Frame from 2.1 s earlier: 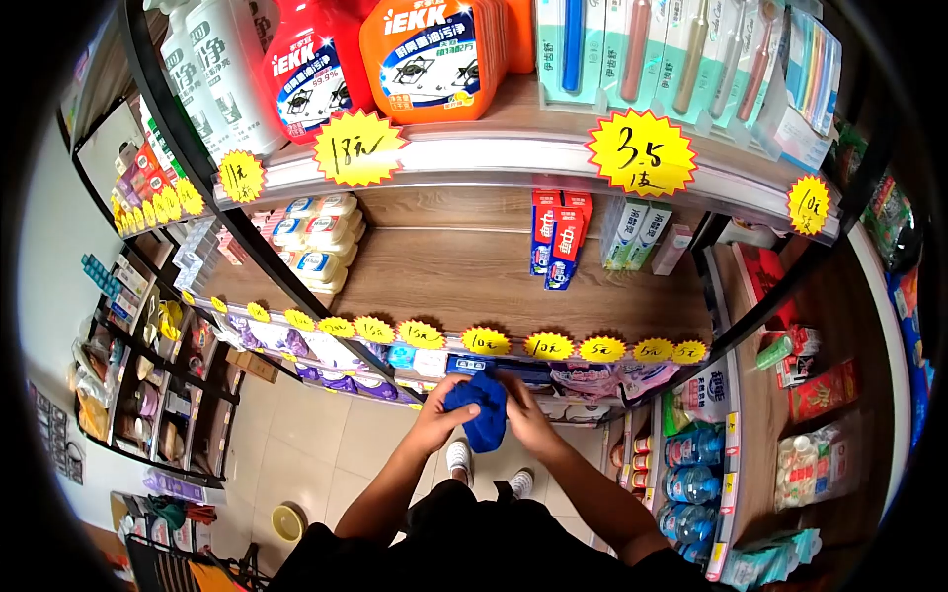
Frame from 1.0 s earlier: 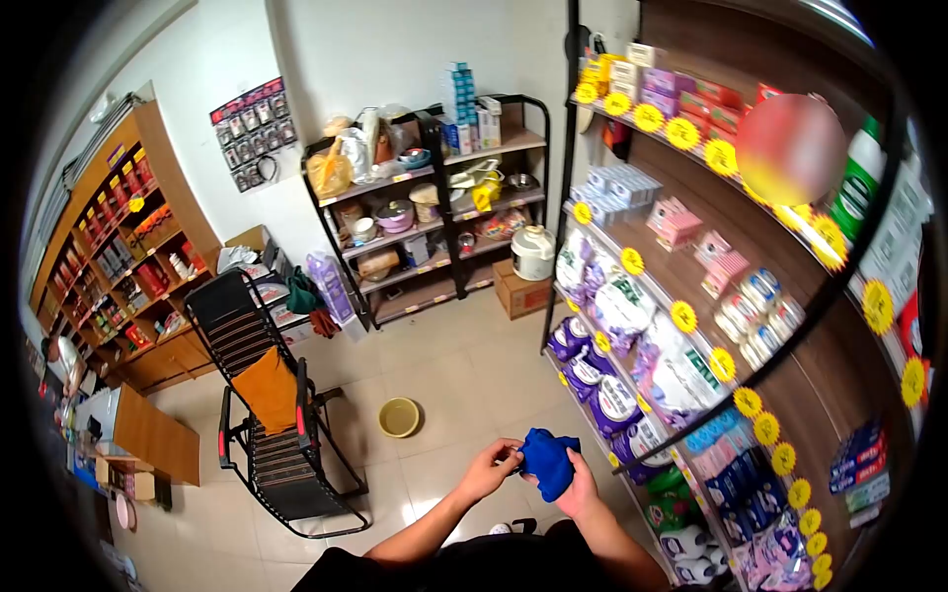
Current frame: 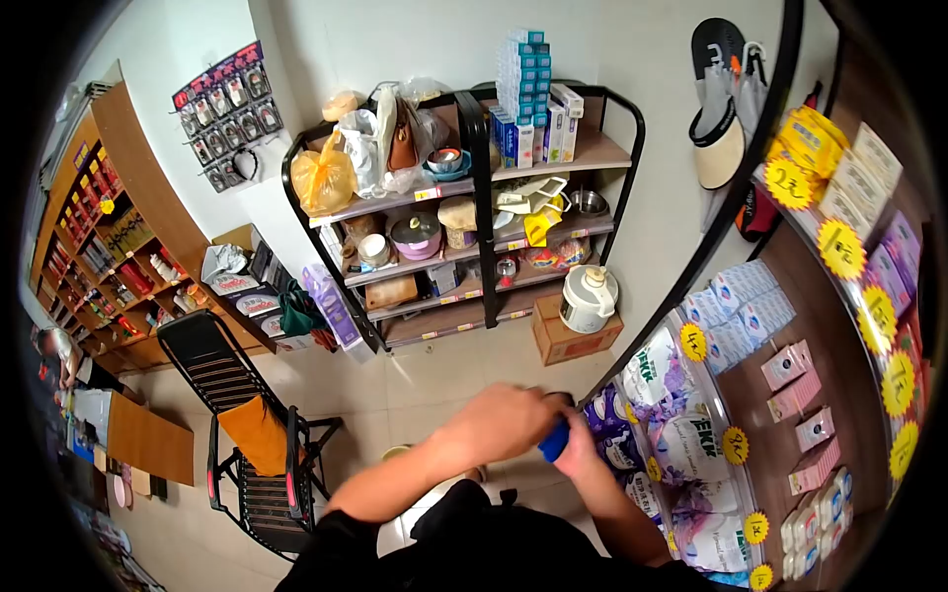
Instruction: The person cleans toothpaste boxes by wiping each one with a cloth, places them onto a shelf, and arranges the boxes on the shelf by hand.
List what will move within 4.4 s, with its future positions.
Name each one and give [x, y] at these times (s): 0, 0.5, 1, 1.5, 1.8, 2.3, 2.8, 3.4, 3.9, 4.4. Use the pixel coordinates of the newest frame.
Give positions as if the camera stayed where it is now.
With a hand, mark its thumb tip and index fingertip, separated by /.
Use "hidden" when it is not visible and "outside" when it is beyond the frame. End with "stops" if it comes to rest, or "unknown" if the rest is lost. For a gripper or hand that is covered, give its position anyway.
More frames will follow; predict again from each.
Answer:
blue cloth: [555, 438] [532, 282] [573, 163] [585, 82] [581, 86] [597, 122] [593, 160] [536, 166] [557, 162] [591, 249]
white and purple toothpaste box with orange print: [567, 98] [567, 98] [567, 98] [564, 90] [564, 92] [578, 116] [571, 163] [557, 172] [540, 208] [553, 258]
left hand: [546, 428]/[549, 412] [474, 215]/[480, 202] [509, 106]/[515, 100] [543, 168]/[548, 165] [550, 166]/[556, 164] [571, 132]/[568, 127] [564, 150]/[573, 156] [538, 162]/[557, 174] [535, 184]/[550, 201] [515, 61]/[533, 47]
right hand: [564, 404]/[543, 401] [548, 269]/[532, 268] [582, 149]/[586, 149] [562, 91]/[582, 96] [565, 97]/[581, 99] [580, 126]/[594, 129] [584, 167]/[600, 156] [531, 181]/[529, 160] [545, 169]/[563, 158] [565, 239]/[603, 249]

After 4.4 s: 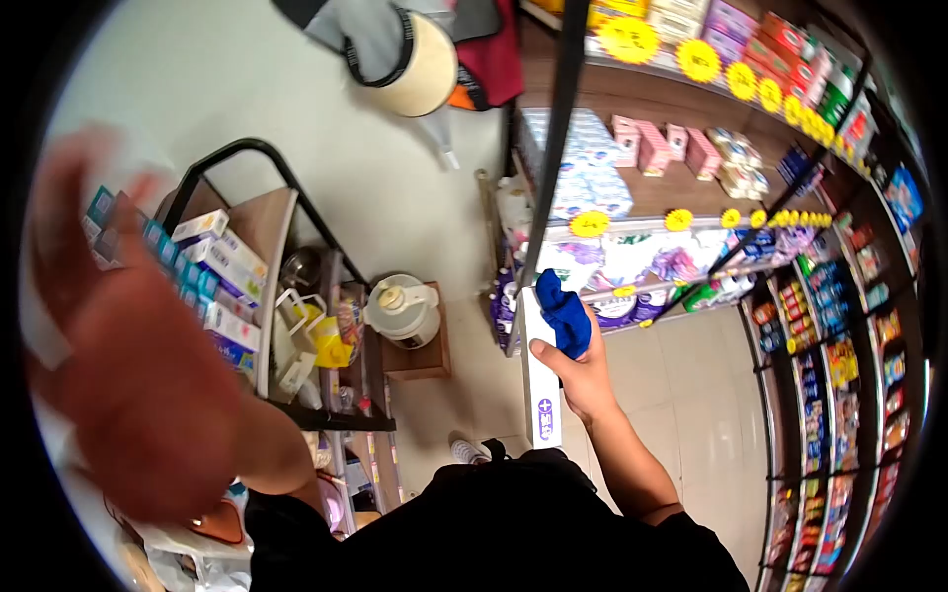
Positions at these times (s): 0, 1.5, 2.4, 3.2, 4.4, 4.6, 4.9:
blue cloth: [564, 314] [808, 389] [790, 356] [813, 451] [837, 382] [847, 359] [853, 332]
white and purple toothpaste box with orange print: [541, 370] [787, 405] [755, 385] [826, 432] [840, 374] [839, 365] [839, 352]
left hand: [182, 312]/[165, 194] [782, 393]/[773, 382] [759, 357]/[766, 380] [820, 419]/[820, 425] [837, 367]/[835, 376] [834, 356]/[835, 364] [832, 341]/[834, 350]
right hand: [535, 347]/[558, 295] [793, 394]/[807, 378] [779, 369]/[796, 355] [803, 465]/[816, 451] [831, 394]/[841, 380] [840, 370]/[851, 356] [849, 344]/[856, 332]

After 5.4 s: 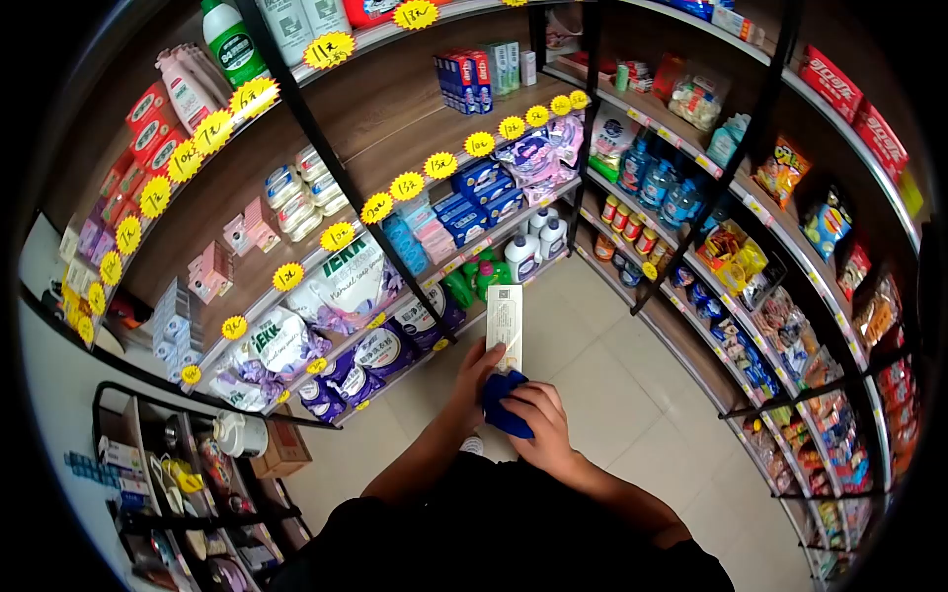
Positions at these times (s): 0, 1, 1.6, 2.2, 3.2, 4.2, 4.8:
blue cloth: [505, 404] [467, 404] [440, 335] [492, 353] [560, 391] [505, 219] [525, 189]
white and purple toothpaste box with orange print: [504, 346] [444, 338] [429, 346] [416, 335] [483, 289] [453, 155] [431, 82]
left hand: [498, 344]/[509, 337] [435, 340]/[440, 314] [437, 364]/[419, 334] [408, 330]/[423, 314] [468, 280]/[495, 268] [461, 171]/[445, 157] [435, 97]/[422, 91]
right hand: [505, 425]/[502, 403] [474, 423]/[466, 400] [463, 355]/[437, 323] [496, 357]/[494, 329] [551, 334]/[528, 346] [487, 197]/[484, 188] [506, 180]/[501, 183]

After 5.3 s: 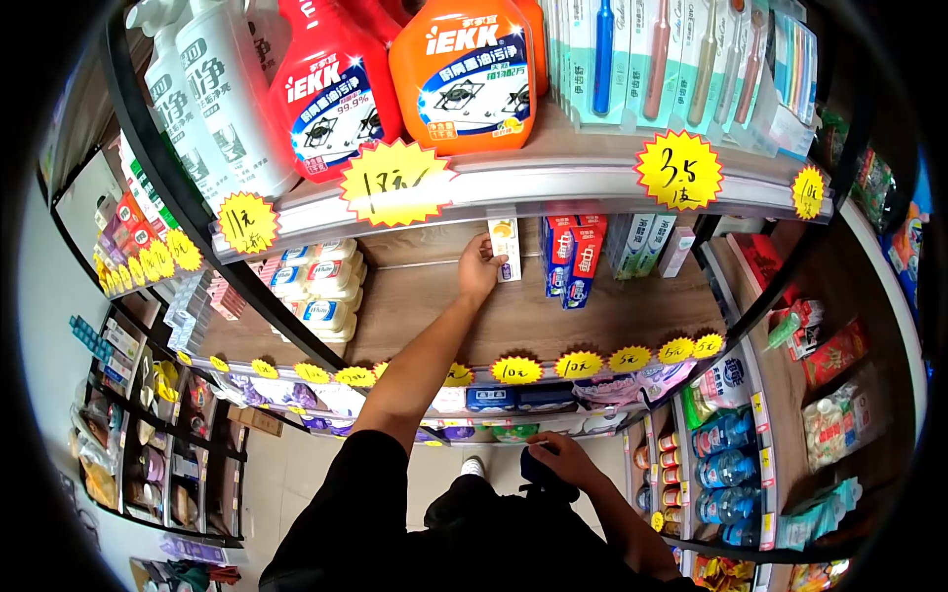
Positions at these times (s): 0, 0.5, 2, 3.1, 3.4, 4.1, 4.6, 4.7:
blue cloth: [542, 472] [535, 460] [530, 455] [529, 456] [535, 464] [374, 526] [264, 578] [246, 576]
left hand: [505, 258]/[496, 236] [509, 240]/[499, 234] [517, 241]/[501, 227] [520, 254]/[495, 239] [493, 253]/[479, 247] [349, 510]/[354, 502] [248, 574]/[250, 562] [234, 573]/[230, 561]
right hand: [531, 450]/[531, 443] [524, 442]/[524, 435] [520, 436]/[518, 430] [520, 437]/[519, 431] [523, 443]/[519, 437] [363, 512]/[352, 498] [261, 571]/[255, 546] [242, 569]/[247, 560]

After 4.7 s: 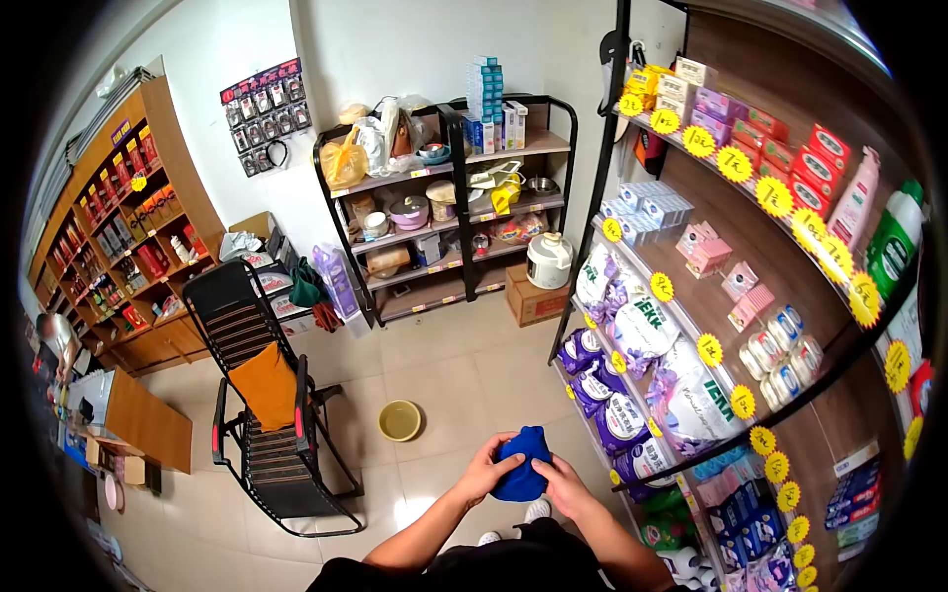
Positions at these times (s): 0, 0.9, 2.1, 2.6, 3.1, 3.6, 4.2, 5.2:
blue cloth: [521, 466] [493, 261] [525, 127] [523, 125] [529, 120] [508, 169] [497, 169] [512, 272]
white and purple toothpaste box with orange print: [517, 108] [517, 108] [517, 108] [517, 106] [526, 103] [512, 149] [497, 181] [554, 280]
left hand: [522, 456]/[521, 436] [466, 257]/[466, 253] [460, 164]/[463, 167] [483, 156]/[485, 159] [506, 138]/[509, 141] [505, 149]/[511, 153] [489, 181]/[497, 192] [536, 273]/[542, 287]
right hand: [536, 462]/[533, 450] [510, 247]/[496, 253] [531, 110]/[527, 119] [526, 106]/[523, 118] [536, 108]/[532, 112] [509, 165]/[514, 165] [494, 170]/[504, 165] [493, 273]/[510, 269]

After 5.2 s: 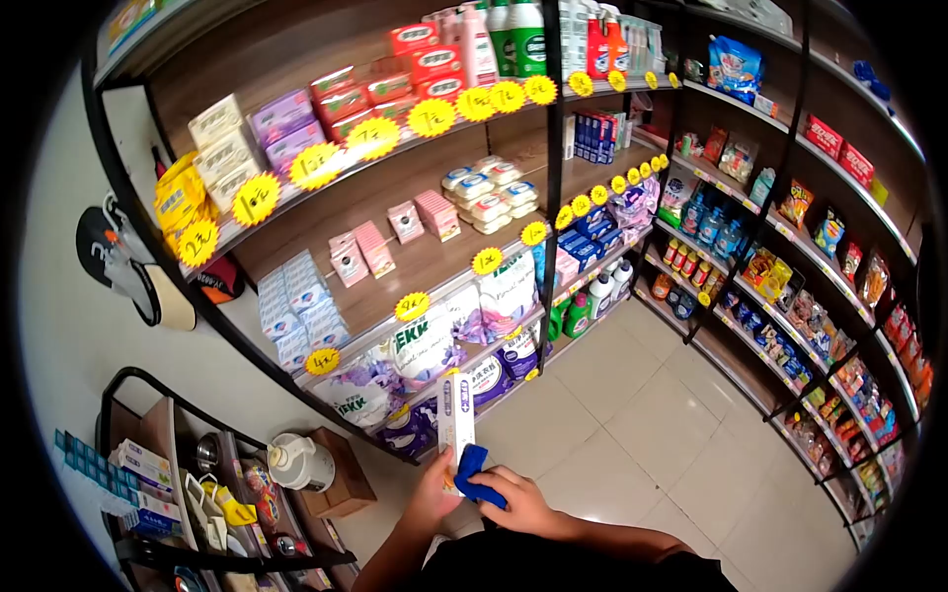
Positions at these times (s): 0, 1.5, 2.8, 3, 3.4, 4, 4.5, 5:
blue cloth: [476, 475] [645, 299] [648, 443] [643, 465] [632, 435] [661, 333] [710, 309] [740, 250]
white and purple toothpaste box with orange print: [455, 425] [643, 260] [626, 422] [616, 472] [632, 453] [673, 373] [710, 296] [742, 267]
left hand: [446, 451]/[463, 440] [631, 279]/[628, 273] [613, 444]/[595, 422] [614, 478]/[588, 461] [620, 453]/[604, 444] [658, 391]/[643, 382] [698, 328]/[681, 320] [736, 286]/[719, 274]
right hand: [482, 502]/[473, 479] [637, 318]/[641, 298] [658, 448]/[648, 437] [655, 469]/[643, 461] [633, 436]/[623, 424] [669, 347]/[663, 331] [721, 327]/[715, 315] [739, 250]/[728, 239]

